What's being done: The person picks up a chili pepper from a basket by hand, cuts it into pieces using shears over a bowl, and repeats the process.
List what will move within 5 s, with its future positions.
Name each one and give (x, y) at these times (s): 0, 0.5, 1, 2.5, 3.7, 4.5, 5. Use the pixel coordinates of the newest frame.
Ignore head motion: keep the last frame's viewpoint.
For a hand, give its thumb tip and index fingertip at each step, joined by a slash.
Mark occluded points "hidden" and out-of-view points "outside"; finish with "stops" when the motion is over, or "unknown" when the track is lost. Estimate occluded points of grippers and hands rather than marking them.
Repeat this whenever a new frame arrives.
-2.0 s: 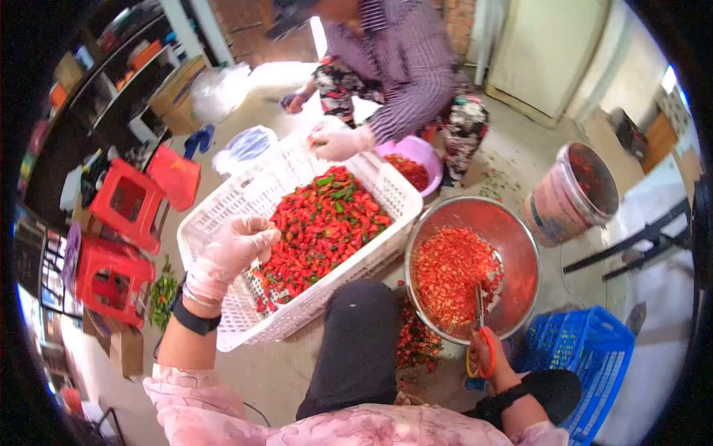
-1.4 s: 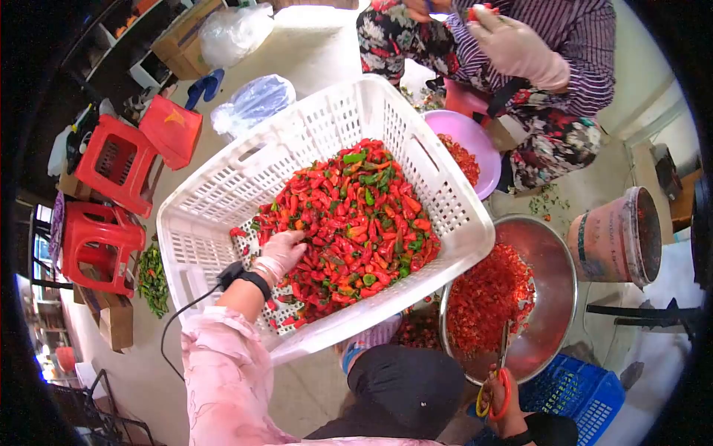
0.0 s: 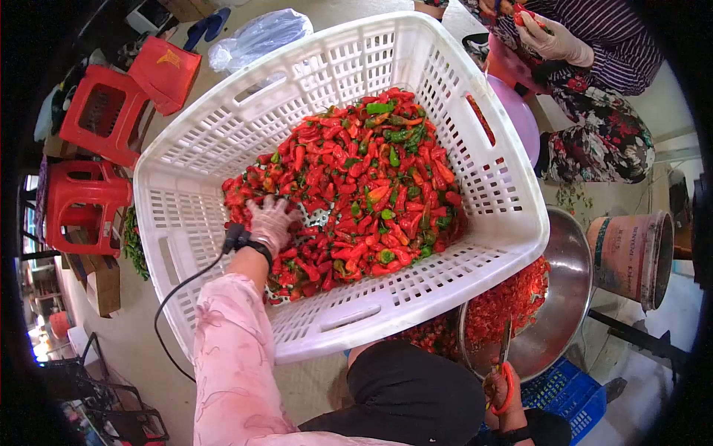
shears with orange and yellow handles: (504, 366) (498, 363) (497, 361) stops
left hand: (287, 231)/(296, 215) (345, 265)/(349, 252) (348, 265)/(352, 251) (299, 266)/(304, 249) (324, 266)/(331, 257) (283, 280)/(297, 267) (294, 273)/(283, 268)
right hand: (493, 371)/(495, 363) (487, 372)/(492, 360) (486, 370)/(487, 361) (483, 369)/(483, 362) stops

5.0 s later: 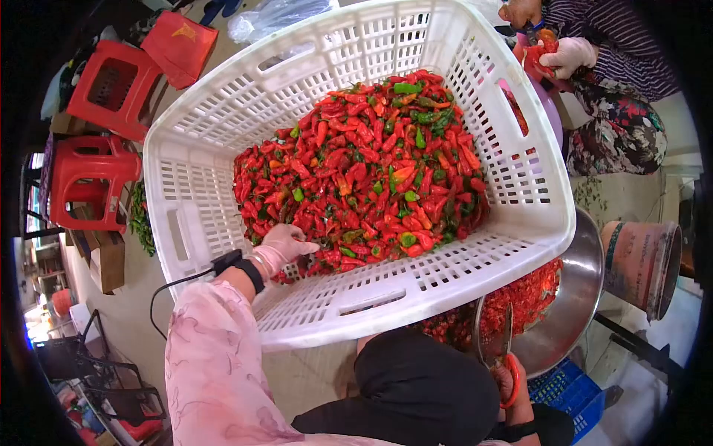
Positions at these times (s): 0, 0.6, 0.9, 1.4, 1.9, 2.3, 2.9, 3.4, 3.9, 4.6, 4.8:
shears with orange and yellow handles: (508, 353) (505, 350) (507, 351) (506, 352) (505, 354) (502, 352) (511, 362) (508, 354) (508, 362) (556, 438) outside
handful of red chili peppers: hidden hidden (308, 249) (317, 249) (298, 210) (297, 208) (294, 204) (331, 185) (339, 210) (579, 438) (573, 436)
left hand: (311, 249)/(300, 243) (326, 241)/(314, 235) (326, 231)/(323, 234) (333, 240)/(336, 236) (312, 207)/(306, 198) (294, 175)/(298, 164) (305, 194)/(306, 180) (344, 172)/(326, 158) (341, 209)/(356, 212) outside/(594, 421) outside/(588, 418)
right hand: (498, 361)/(499, 355) (493, 361)/(495, 355) (495, 360)/(497, 354) (495, 361)/(497, 357) (492, 362)/(495, 355) (492, 362)/(493, 360) (498, 369)/(500, 358) (496, 365)/(498, 353) (495, 373)/(499, 358) outside/(563, 413) outside/(563, 431)

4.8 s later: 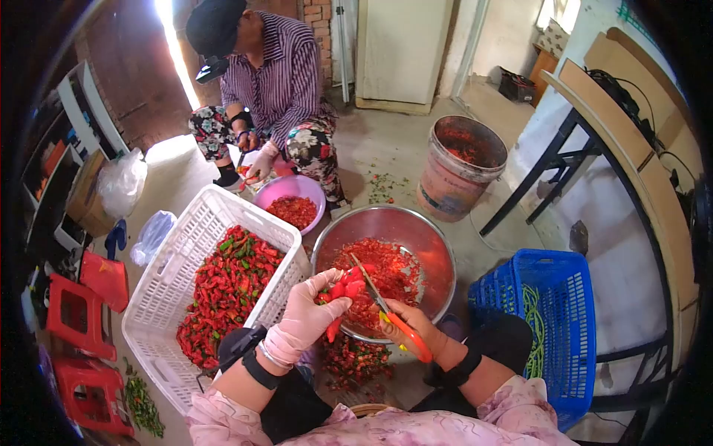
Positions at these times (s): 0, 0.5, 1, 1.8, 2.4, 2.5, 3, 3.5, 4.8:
shears with orange and yellow handles: (389, 313) (406, 327) (401, 335) (402, 328) (400, 359) (399, 364) (403, 346) (395, 324) (412, 328)
handful of red chili peppers: (342, 294) (347, 337) (348, 327) (345, 315) (338, 320) (334, 317) (325, 315) (362, 322) (368, 326)
left hand: (350, 304)/(343, 278) (340, 321)/(350, 321) (346, 316)/(348, 310) (346, 315)/(344, 310) (338, 321)/(338, 317) (333, 316)/(333, 313) (321, 314)/(328, 310) (362, 319)/(362, 315) (371, 309)/(370, 305)
right hand: (381, 326)/(374, 304) (407, 339)/(392, 327) (394, 348)/(389, 334) (397, 346)/(394, 323) (404, 379)/(388, 358) (406, 385)/(389, 365) (406, 360)/(389, 350) (384, 338)/(383, 322) (400, 339)/(400, 320)

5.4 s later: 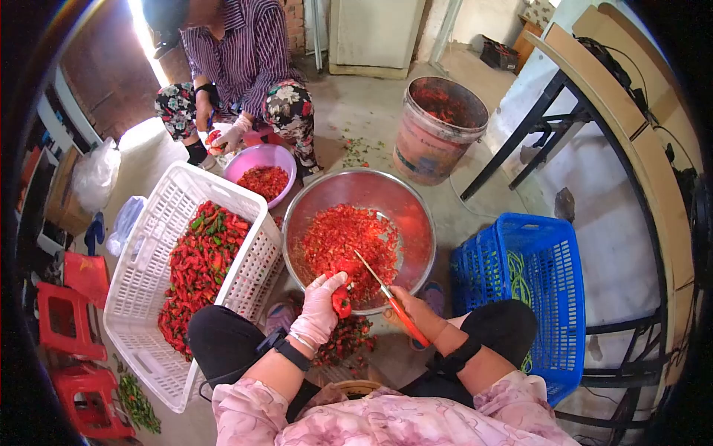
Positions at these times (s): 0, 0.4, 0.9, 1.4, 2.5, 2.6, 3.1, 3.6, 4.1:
handful of red chili peppers: (342, 293) (342, 293) (341, 292) (336, 286) (333, 293) (334, 292) (328, 289) (329, 293) (334, 293)
left hand: (343, 275)/(342, 270) (343, 274)/(343, 271) (341, 273)/(341, 269) (336, 269)/(335, 264) (341, 273)/(339, 270) (340, 270)/(338, 268) (328, 267)/(334, 268) (332, 274)/(342, 281) (335, 270)/(342, 274)
right hand: (381, 314)/(384, 290) (374, 319)/(380, 301) (373, 319)/(378, 300) (385, 318)/(376, 309) (384, 323)/(383, 296) (383, 322)/(383, 297) (392, 308)/(382, 295) (389, 323)/(375, 306) (380, 319)/(376, 306)

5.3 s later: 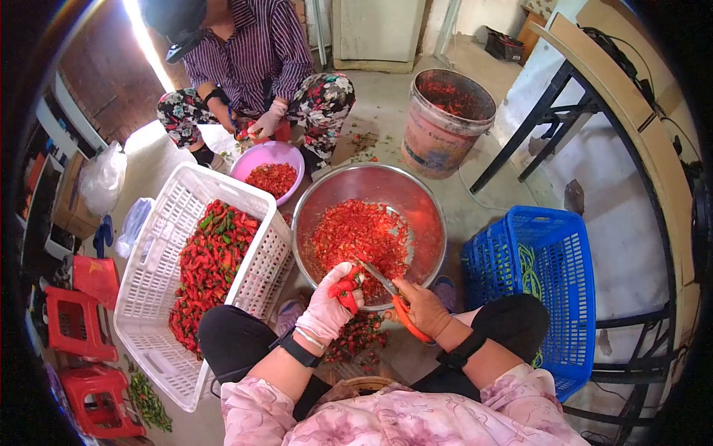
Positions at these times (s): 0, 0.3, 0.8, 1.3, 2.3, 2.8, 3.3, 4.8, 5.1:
shears with orange and yellow handles: (394, 293) (393, 294) (416, 277) (401, 303) (398, 297) stops
handful of red chili peppers: (345, 291) (345, 291) (351, 336) (350, 308) (360, 290) (365, 288) (360, 282) (357, 295) (354, 294)
left hand: (344, 265)/(351, 271) (342, 265)/(349, 270) (364, 324)/(360, 320) (359, 295)/(356, 288) (364, 286)/(366, 286) (368, 286)/(370, 287) (363, 278)/(363, 277) stops
right hand: (385, 316)/(394, 280) (384, 316)/(393, 286) (407, 293)/(419, 270) (392, 321)/(393, 296) (391, 307)/(383, 297) (392, 300)/(379, 295) (388, 305)/(385, 290) (387, 318)/(396, 287) (388, 317)/(397, 291)

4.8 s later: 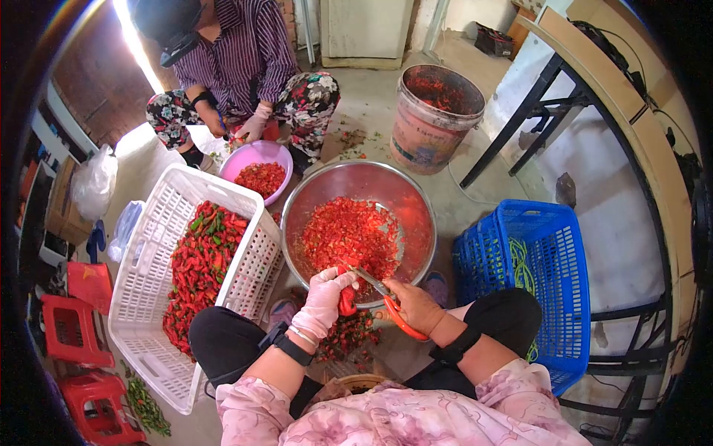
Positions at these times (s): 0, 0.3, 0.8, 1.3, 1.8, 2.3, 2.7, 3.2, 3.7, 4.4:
shears with orange and yellow handles: (387, 295) (386, 295) (392, 297) (391, 292) (396, 297) (391, 298) (383, 297) (389, 295) (391, 299) (405, 277)
handful of red chili peppers: (345, 292) (343, 292) (342, 292) (340, 285) (336, 293) (335, 288) (339, 282) (331, 287) (331, 291) (328, 326)
left hand: (352, 275)/(354, 272) (348, 273)/(349, 271) (350, 279)/(351, 279) (349, 271)/(349, 271) (349, 281)/(352, 284) (347, 276)/(349, 275) (346, 269)/(346, 267) (339, 270)/(341, 269) (342, 274)/(348, 273) (346, 313)/(344, 309)
right hand: (377, 316)/(385, 284) (378, 314)/(386, 288) (384, 320)/(390, 285) (384, 311)/(383, 286) (395, 319)/(385, 289) (385, 318)/(378, 294) (374, 314)/(372, 300) (383, 305)/(371, 292) (386, 315)/(373, 298) (395, 282)/(394, 283)

